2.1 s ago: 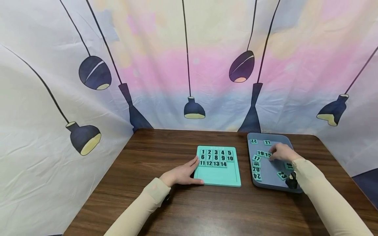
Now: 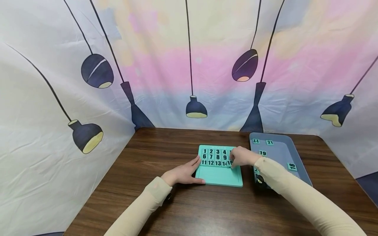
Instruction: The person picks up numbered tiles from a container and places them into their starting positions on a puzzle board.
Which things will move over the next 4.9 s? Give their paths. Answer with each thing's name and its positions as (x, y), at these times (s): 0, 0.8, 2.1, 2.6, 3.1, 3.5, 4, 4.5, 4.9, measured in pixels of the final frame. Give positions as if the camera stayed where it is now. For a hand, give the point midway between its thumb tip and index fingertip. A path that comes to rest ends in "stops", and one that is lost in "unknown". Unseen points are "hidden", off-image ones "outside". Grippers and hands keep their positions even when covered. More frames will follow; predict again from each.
green tile number 16: (259, 164) (259, 164) (259, 164) (259, 164) (259, 163) (266, 163) (265, 163) (269, 161) (269, 162)
right hand: (226, 165) (228, 166) (261, 154) (259, 159) (253, 163) (263, 162) (261, 165) (267, 165) (267, 165)

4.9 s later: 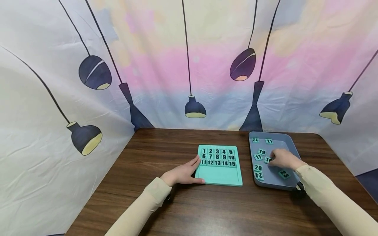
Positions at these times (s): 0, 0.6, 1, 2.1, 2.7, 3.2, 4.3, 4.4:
green tile number 16: (268, 161) (248, 149) (226, 161) (206, 168) (203, 168) stops
right hand: (266, 164) (244, 151) (221, 162) (200, 170) (200, 167) (227, 149) (253, 157) (253, 158)

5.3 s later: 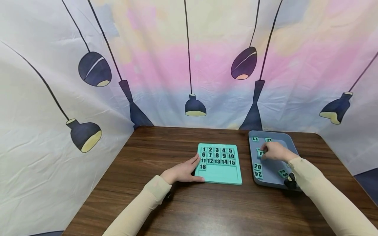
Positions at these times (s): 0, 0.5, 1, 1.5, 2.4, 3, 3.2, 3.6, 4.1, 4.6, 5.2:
green tile number 17: (260, 153) (249, 149) (228, 162) (219, 170) (210, 167) stops
right hand: (257, 155) (244, 149) (222, 163) (213, 171) (205, 170) (217, 151) (229, 140) (251, 134) (256, 144) (256, 149) (257, 149)

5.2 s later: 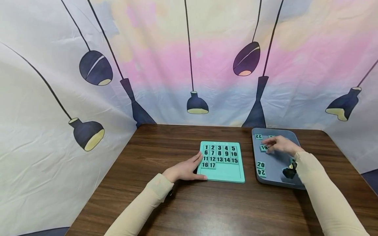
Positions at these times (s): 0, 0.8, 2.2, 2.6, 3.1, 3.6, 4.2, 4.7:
green tile number 19: (265, 148) (252, 142) (228, 167) stops
right hand: (260, 147) (247, 142) (222, 169) (221, 168) (226, 164) (263, 152) (290, 161) (288, 162)

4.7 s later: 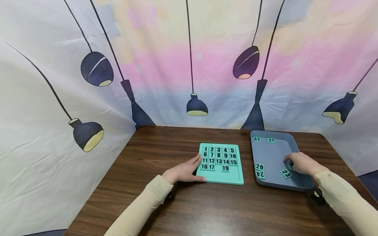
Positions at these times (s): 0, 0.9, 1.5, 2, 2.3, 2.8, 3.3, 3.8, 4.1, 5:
green tile number 18: (291, 163) (280, 161) (246, 146) (222, 156) (219, 163) (218, 167) stops
right hand: (286, 164) (275, 163) (241, 148) (217, 158) (213, 165) (212, 168) (214, 169) (216, 169) (221, 170) (232, 159)

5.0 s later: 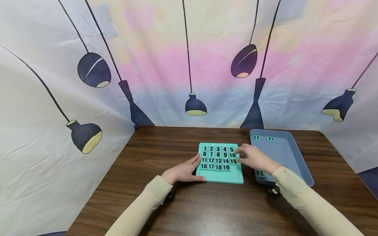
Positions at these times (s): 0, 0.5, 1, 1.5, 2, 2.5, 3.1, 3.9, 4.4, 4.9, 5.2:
green tile number 20: (259, 165) (259, 165) (259, 166) (259, 165) (258, 162) (259, 162) (262, 150) (239, 162) (233, 166) stops
right hand: (232, 158) (251, 153) (252, 165) (256, 166) (256, 164) (258, 165) (260, 153) (238, 164) (233, 170) (232, 170) (235, 159)

